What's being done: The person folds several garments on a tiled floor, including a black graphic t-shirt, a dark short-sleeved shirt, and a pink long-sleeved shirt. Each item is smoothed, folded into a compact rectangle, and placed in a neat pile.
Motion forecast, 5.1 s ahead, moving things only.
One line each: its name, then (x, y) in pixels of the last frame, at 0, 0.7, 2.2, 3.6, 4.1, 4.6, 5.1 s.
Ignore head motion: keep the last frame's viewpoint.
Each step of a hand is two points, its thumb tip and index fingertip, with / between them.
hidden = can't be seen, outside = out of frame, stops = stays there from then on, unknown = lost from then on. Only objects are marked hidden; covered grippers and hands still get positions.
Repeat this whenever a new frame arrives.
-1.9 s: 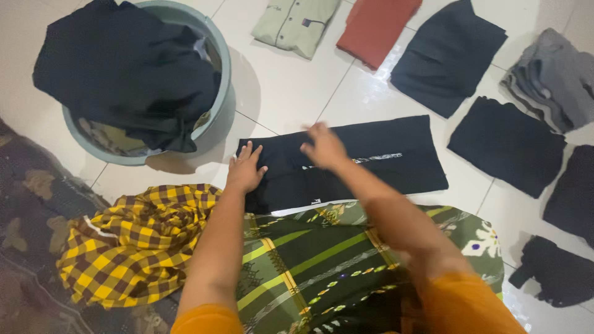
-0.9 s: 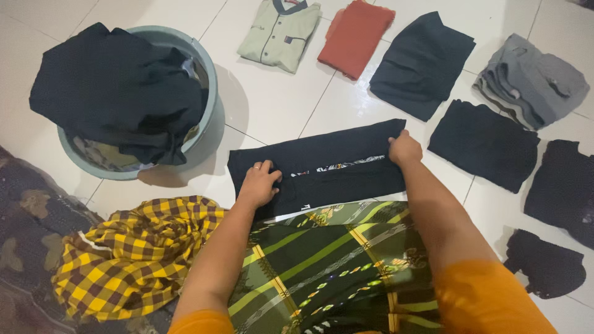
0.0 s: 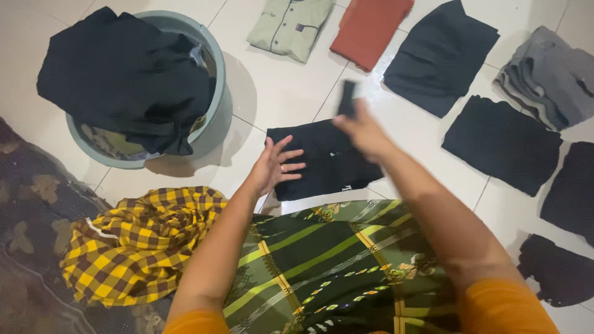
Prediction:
black t-shirt with white lettering: (327, 156) (312, 160) stops
left hand: (269, 140)/(289, 139) (282, 173)/(264, 146) (308, 162)/(298, 132) (304, 162)/(290, 143) (281, 161)/(262, 146) (283, 159)/(262, 146) (303, 147)/(297, 126)
right hand: (333, 114)/(355, 93) (358, 174)/(345, 132) (318, 160)/(326, 124) (314, 162)/(325, 135) (338, 146)/(361, 127) (333, 144)/(351, 121) (309, 149)/(309, 126)

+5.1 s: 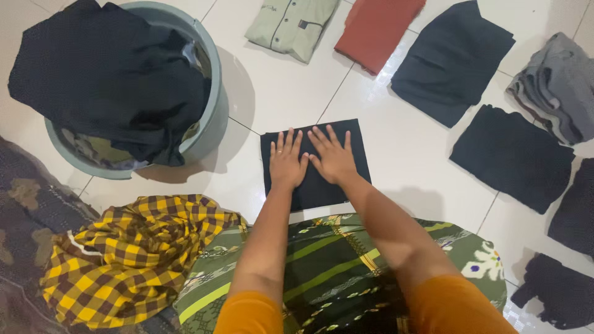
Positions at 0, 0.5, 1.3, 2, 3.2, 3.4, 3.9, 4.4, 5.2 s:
black t-shirt with white lettering: (316, 165) (314, 161) (313, 168) (320, 159) (325, 162) (328, 154) (334, 151) stops
left hand: (305, 155)/(299, 132) (295, 147)/(278, 129) (288, 166)/(277, 146) (288, 157)/(272, 139) (311, 170)/(304, 148) (313, 169)/(302, 147) (313, 167)/(298, 145) stops
right hand: (311, 157)/(312, 133) (323, 145)/(334, 119) (334, 155)/(354, 133) (347, 142)/(345, 131) (348, 159)/(357, 143) (344, 147)/(354, 118) (305, 158)/(304, 134) (328, 139)/(336, 114) (315, 144)/(320, 111)

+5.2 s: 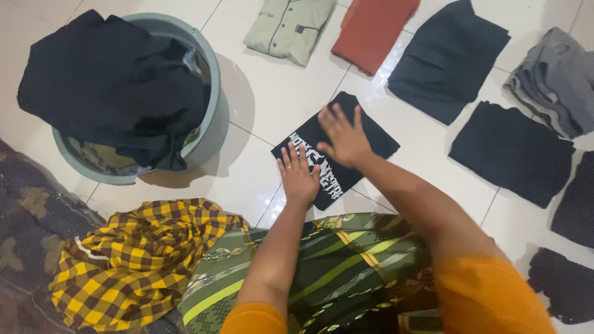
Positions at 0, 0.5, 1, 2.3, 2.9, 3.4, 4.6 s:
black t-shirt with white lettering: (334, 150) (334, 151) (332, 151) (346, 130) (399, 136) outside outside
left hand: (318, 164)/(299, 144) (328, 171)/(308, 147) (290, 156)/(276, 140) (302, 150)/(296, 143) (351, 206)/(330, 154) (343, 202)/(323, 152) (328, 203)/(325, 157)
right hand: (318, 144)/(322, 111) (352, 158)/(355, 125) (365, 141)/(375, 111) (336, 162)/(321, 148) (406, 138)/(401, 126) outside (525, 176)/(522, 162)

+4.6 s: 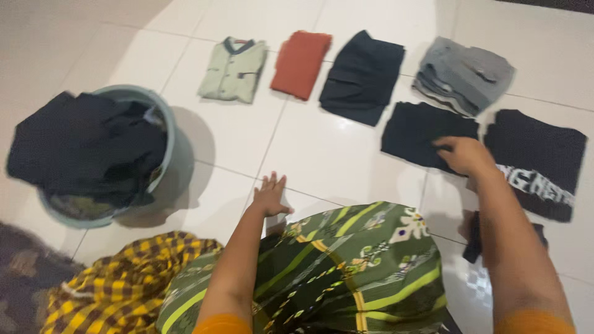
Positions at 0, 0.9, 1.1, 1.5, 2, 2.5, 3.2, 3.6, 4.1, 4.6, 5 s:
black shorts: (88, 148) (88, 148) (82, 141) (86, 141) (164, 145) (247, 177) (280, 165) (280, 172) (279, 172) (276, 177) (248, 162)
left hand: (292, 214)/(282, 175) (129, 172)/(115, 162) (113, 163)/(118, 163) (112, 171)/(86, 173) (223, 170)/(226, 165) (282, 201)/(282, 193) (248, 185)/(235, 168) (263, 189)/(252, 169) (248, 178)/(247, 176) (229, 165)/(227, 162) (237, 164)/(231, 163)
right hand: (440, 155)/(436, 144) (286, 173)/(286, 163) (283, 172)/(283, 161) (279, 173)/(278, 162) (276, 145)/(266, 144) (277, 170)/(267, 160) (286, 175)/(280, 155) (289, 188)/(288, 185) (300, 176)/(294, 142) (293, 158)/(281, 142) (292, 129)/(292, 115)

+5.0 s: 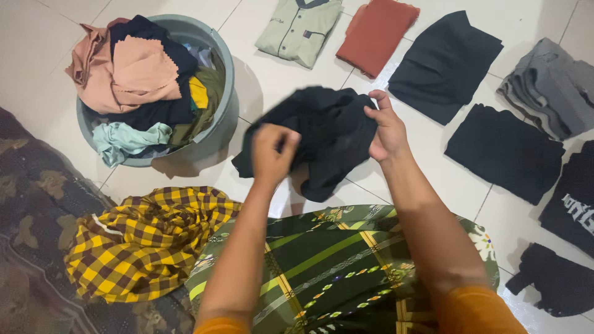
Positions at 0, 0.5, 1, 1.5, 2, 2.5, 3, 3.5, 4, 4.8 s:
black shorts: (316, 137) (313, 141) (315, 144) (321, 151) (317, 157) (317, 156) (316, 158) (316, 168) (323, 172) (325, 164)
left hand: (297, 136)/(290, 133) (341, 164)/(337, 159) (318, 151)/(310, 139) (316, 179)/(312, 158) (294, 163)/(288, 157) (276, 152)/(275, 142) (307, 154)/(311, 144) (324, 155)/(310, 140) (293, 156)/(285, 143) (267, 154)/(266, 139)
right hand: (366, 111)/(370, 94) (366, 110)/(369, 96) (358, 114)/(358, 101) (374, 111)/(374, 95) (363, 122)/(362, 110) (348, 142)/(348, 130) (331, 141)/(336, 133) (319, 162)/(322, 141) (365, 150)/(353, 137) (400, 139)/(397, 117)

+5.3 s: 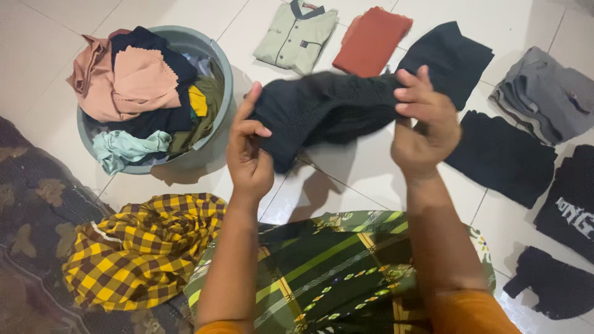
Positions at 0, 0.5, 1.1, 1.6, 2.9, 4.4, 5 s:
black shorts: (325, 111) (325, 156) (331, 144) (325, 151) (325, 159) (344, 146) (483, 14)
left hand: (262, 148)/(263, 134) (286, 208)/(289, 202) (295, 151)/(285, 124) (314, 199)/(311, 176) (308, 162)/(298, 141) (278, 160)/(254, 155) (283, 163)/(254, 157)
right hand: (399, 104)/(398, 108) (370, 192)/(353, 180) (365, 126)/(366, 106) (352, 169)/(343, 143) (337, 147)/(358, 121) (370, 127)/(366, 119) outside

